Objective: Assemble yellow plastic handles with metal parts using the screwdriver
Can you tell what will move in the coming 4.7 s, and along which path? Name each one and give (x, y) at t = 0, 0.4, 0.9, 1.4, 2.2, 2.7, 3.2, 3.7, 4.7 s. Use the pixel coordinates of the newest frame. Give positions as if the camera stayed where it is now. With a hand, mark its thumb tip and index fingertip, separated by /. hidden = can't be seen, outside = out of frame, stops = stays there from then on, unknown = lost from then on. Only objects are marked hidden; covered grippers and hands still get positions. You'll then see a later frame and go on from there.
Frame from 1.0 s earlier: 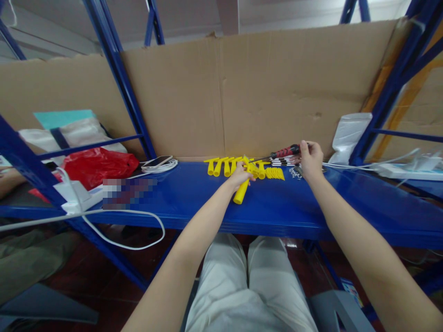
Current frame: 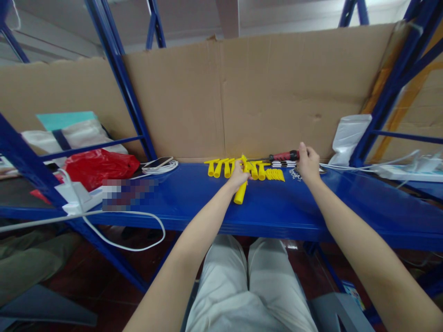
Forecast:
right hand: (299, 142)/(298, 152) (292, 144)/(296, 153) (293, 145)/(296, 152) (295, 143)/(297, 153) (294, 143)/(298, 152) (294, 143)/(297, 153) (292, 145)/(296, 153) (289, 148)/(294, 153) (292, 144)/(295, 155)

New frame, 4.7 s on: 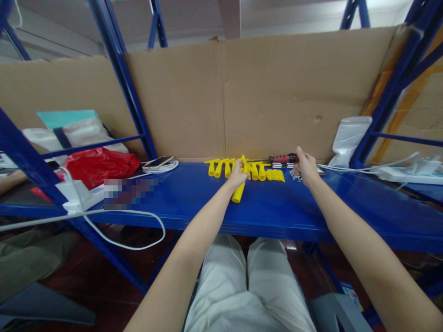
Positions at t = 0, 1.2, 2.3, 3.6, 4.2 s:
red and black screwdriver: (281, 159) (285, 160) (258, 186) stops
yellow plastic T-shaped handle: (239, 185) (241, 185) (249, 181) stops
left hand: (251, 177)/(246, 163) (251, 176)/(247, 161) (257, 177)/(259, 162) (262, 178)/(260, 162) (262, 174)/(259, 160)
right hand: (293, 145)/(296, 156) (299, 151)/(302, 156) (261, 170)/(262, 166) (297, 173)/(296, 171) unknown

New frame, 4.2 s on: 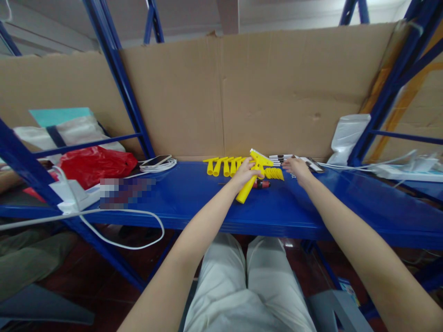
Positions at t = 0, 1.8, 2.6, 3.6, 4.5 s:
yellow plastic T-shaped handle: (250, 182) (247, 169) (248, 172) stops
left hand: (261, 172)/(258, 158) (246, 172)/(260, 158) (248, 174)/(263, 162) stops

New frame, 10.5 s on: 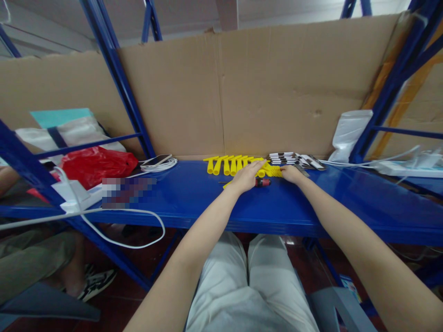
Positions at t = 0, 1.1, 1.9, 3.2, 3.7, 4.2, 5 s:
yellow plastic T-shaped handle: (255, 172) (255, 171) (265, 157) (238, 162) (241, 160) stops
left hand: (250, 175)/(266, 161) (251, 175)/(266, 161) (250, 172)/(263, 156) (240, 165)/(239, 158) (243, 168)/(243, 161) (236, 161)/(233, 156) (171, 169)/(159, 163)
right hand: (281, 171)/(276, 172) (281, 170)/(276, 169) (276, 155)/(272, 151) (285, 157)/(282, 147) (283, 158)/(279, 152) (283, 159)/(278, 156) (282, 159)/(277, 157)

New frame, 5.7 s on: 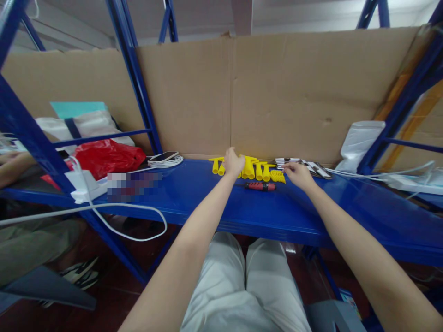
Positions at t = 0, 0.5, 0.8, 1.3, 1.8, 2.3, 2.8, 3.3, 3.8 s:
yellow plastic T-shaped handle: (248, 164) (247, 164) (246, 165) (264, 158) (277, 168) (268, 169) (249, 177) stops
left hand: (238, 157)/(235, 148) (250, 175)/(254, 168) (246, 171)/(250, 166) (257, 168)/(264, 161) (271, 178)/(276, 173) (261, 177)/(261, 170) (259, 175)/(256, 173) stops
right hand: (285, 169)/(280, 168) (283, 172)/(277, 172) (283, 172)/(277, 172) (287, 161)/(285, 159) (299, 162)/(299, 161) (288, 162)/(286, 163) (269, 171)/(269, 176) (303, 173)/(301, 173) (301, 173)/(312, 177)

